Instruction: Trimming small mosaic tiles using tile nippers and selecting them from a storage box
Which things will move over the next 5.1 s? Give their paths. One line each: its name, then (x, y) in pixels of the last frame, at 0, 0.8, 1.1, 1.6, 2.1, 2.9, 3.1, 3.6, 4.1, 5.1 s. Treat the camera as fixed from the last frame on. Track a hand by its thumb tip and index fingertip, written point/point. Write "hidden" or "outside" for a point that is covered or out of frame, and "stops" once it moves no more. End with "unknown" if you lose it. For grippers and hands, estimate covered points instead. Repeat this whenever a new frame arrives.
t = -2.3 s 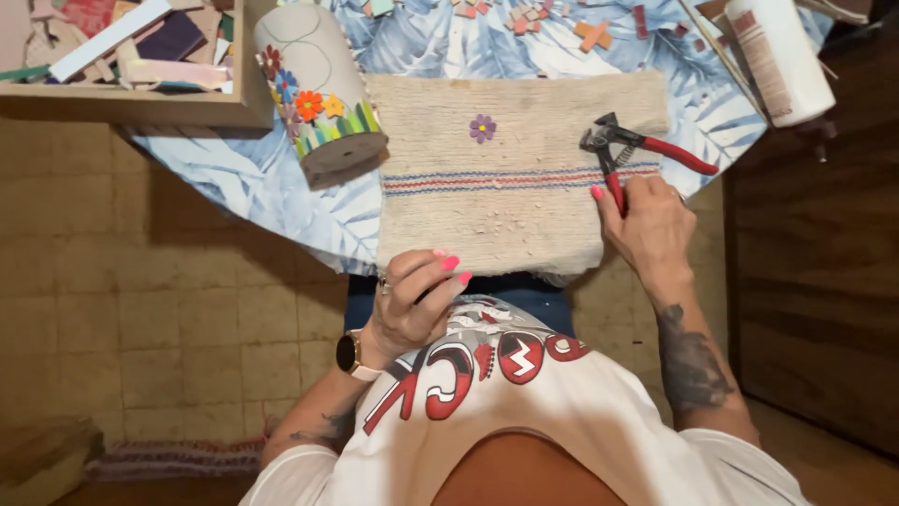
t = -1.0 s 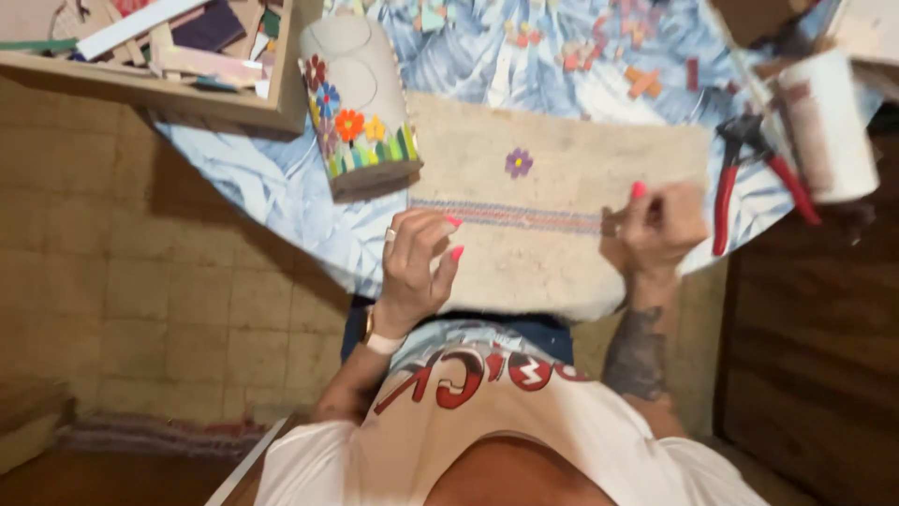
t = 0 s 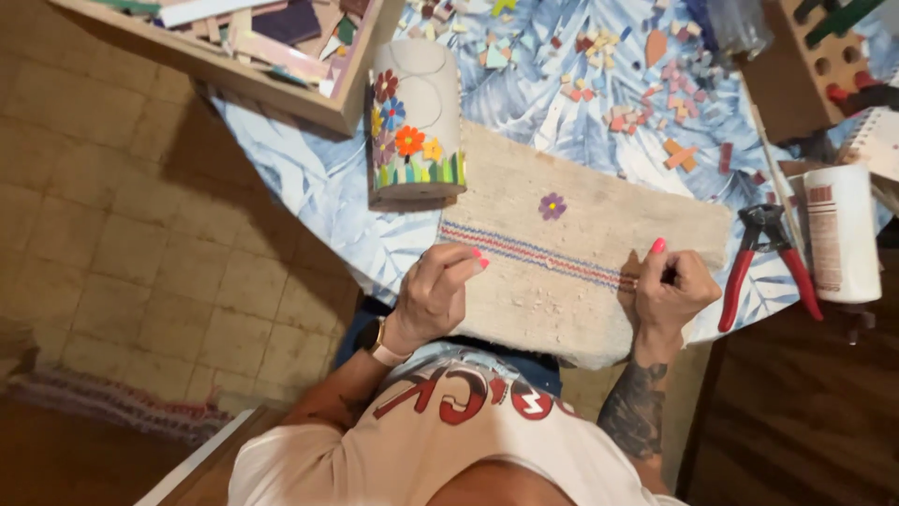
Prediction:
left hand: (460, 272)/(482, 262) (462, 261)/(476, 248) (462, 265)/(482, 249) (476, 277)/(489, 254) (475, 268)/(494, 252) (485, 253)/(488, 235) (475, 253)/(482, 232) (470, 249)/(485, 228) (470, 255)/(486, 234) (497, 285)/(516, 280)
right hand: (663, 240)/(662, 275) (670, 243)/(667, 279) (665, 243)/(663, 280) (659, 245)/(658, 280) (679, 249)/(676, 286) (670, 242)/(670, 281) (668, 238)/(668, 278) (673, 233)/(670, 276) (512, 68)/(515, 26) (577, 80)/(575, 73)

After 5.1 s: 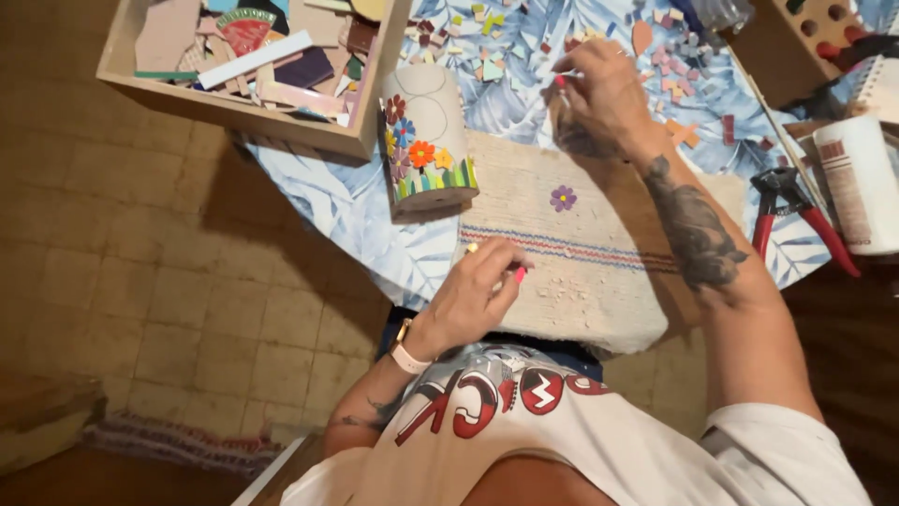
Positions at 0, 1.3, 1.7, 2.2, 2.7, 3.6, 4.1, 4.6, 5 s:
red-handled tile nippers: (787, 208) (787, 208) (789, 211) (763, 237) (667, 247) (621, 267) (602, 273) (598, 280) (597, 282)
small pale turquoise tile piece: hidden hidden hidden hidden (546, 236) (547, 243) (563, 250) (557, 265) (557, 269)
left hand: (511, 273)/(528, 266) (558, 290)/(565, 285) (542, 283)/(546, 274) (539, 243)/(544, 244) (545, 244)/(548, 228) (538, 238)/(552, 229) (555, 250)/(554, 237) (548, 258)/(552, 250) (547, 259)/(551, 252)
right hand: (563, 80)/(561, 73) (726, 230)/(742, 238) (763, 227)/(780, 251) (788, 286)/(788, 290) (673, 275)/(683, 288) (639, 302)/(635, 262) (626, 308)/(618, 272) (623, 313)/(616, 274) (623, 315)/(613, 275)

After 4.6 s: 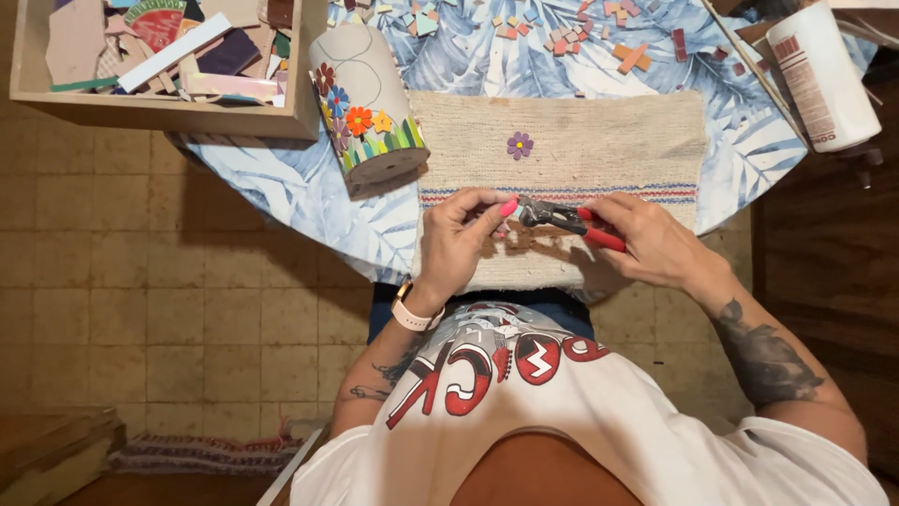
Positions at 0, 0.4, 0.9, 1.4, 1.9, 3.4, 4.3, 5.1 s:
red-handled tile nippers: (566, 221) (566, 222) (571, 225) (578, 219) (570, 228) (577, 230) stops
small pale turquoise tile piece: (515, 209) (517, 214) (523, 216) (521, 208) (522, 210) (531, 213) stops
left hand: (505, 204)/(509, 195) (505, 205)/(510, 198) (510, 208)/(514, 201) (508, 206)/(506, 198) (507, 197)/(518, 192) (527, 204)/(524, 218) (531, 207)/(530, 218) (524, 208)/(525, 221)

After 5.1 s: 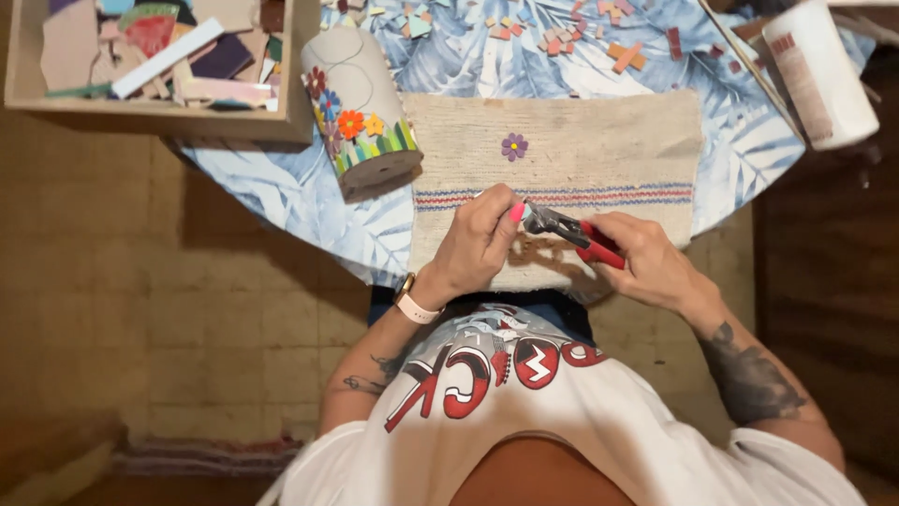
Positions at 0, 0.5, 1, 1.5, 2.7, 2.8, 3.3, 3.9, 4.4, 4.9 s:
small pale turquoise tile piece: (525, 214) (524, 221) (521, 225) (525, 228) (525, 228) (526, 229) (524, 234) (524, 237) (525, 234) (527, 227)
left hand: (518, 210)/(520, 222) (517, 216)/(516, 227) (516, 219)/(517, 232) (519, 222)/(530, 224) (518, 222)/(518, 235) (518, 224)/(518, 236) (519, 227)/(519, 237) (518, 229)/(521, 239) (520, 228)/(526, 226) (524, 218)/(520, 225)

